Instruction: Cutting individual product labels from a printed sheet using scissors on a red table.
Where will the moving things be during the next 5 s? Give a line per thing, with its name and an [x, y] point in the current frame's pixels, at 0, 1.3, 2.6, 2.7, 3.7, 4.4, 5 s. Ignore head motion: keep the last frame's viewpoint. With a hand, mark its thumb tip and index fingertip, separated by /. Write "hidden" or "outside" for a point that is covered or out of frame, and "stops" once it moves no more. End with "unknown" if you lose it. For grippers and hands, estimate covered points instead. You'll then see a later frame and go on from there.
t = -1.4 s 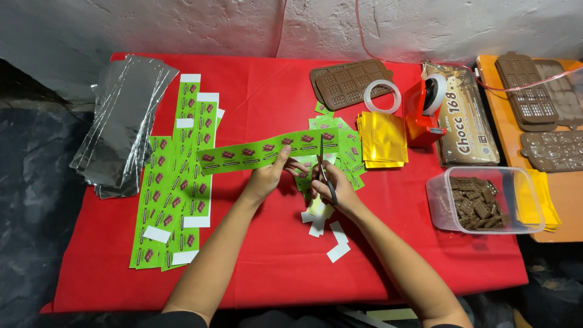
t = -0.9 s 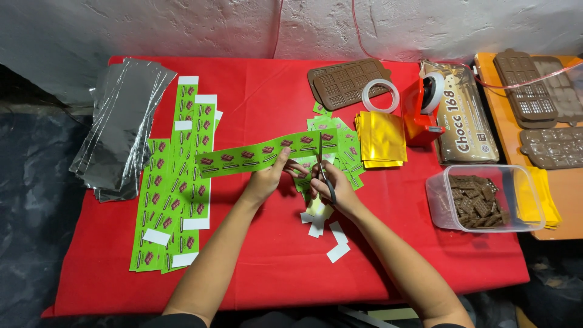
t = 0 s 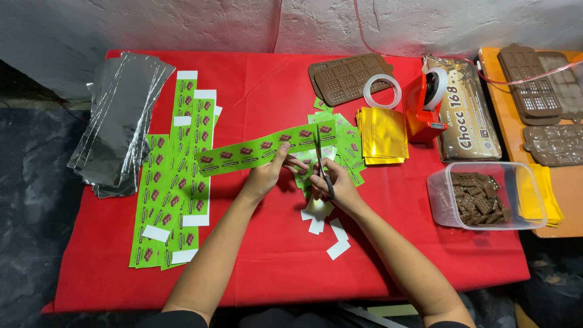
green printed label strip: [261, 151] [261, 150] [265, 153] [264, 152] [271, 144] [266, 143] [246, 140]
black-handled scissors: [321, 162] [321, 163] [323, 161] [323, 160] [347, 147] [320, 176] [317, 168]
left hand: [289, 144]/[305, 160] [288, 145]/[305, 163] [291, 146]/[309, 167] [293, 144]/[312, 167] [282, 140]/[301, 165] [275, 140]/[296, 163] [259, 133]/[283, 153]
right hand: [310, 178]/[312, 174] [307, 179]/[313, 175] [310, 176]/[314, 174] [310, 176]/[314, 173] [326, 162]/[343, 151] [316, 192]/[320, 163] [313, 187]/[307, 178]

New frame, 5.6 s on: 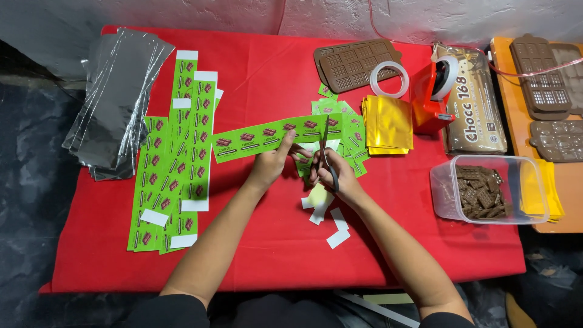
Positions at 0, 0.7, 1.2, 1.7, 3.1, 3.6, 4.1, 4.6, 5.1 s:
right hand: [317, 170]/[311, 161] [317, 171]/[312, 162] [310, 172]/[310, 162] [309, 176]/[311, 163] [306, 177]/[310, 164] [308, 175]/[313, 165] [312, 171]/[315, 162] [317, 166]/[318, 161] [314, 167]/[317, 162]

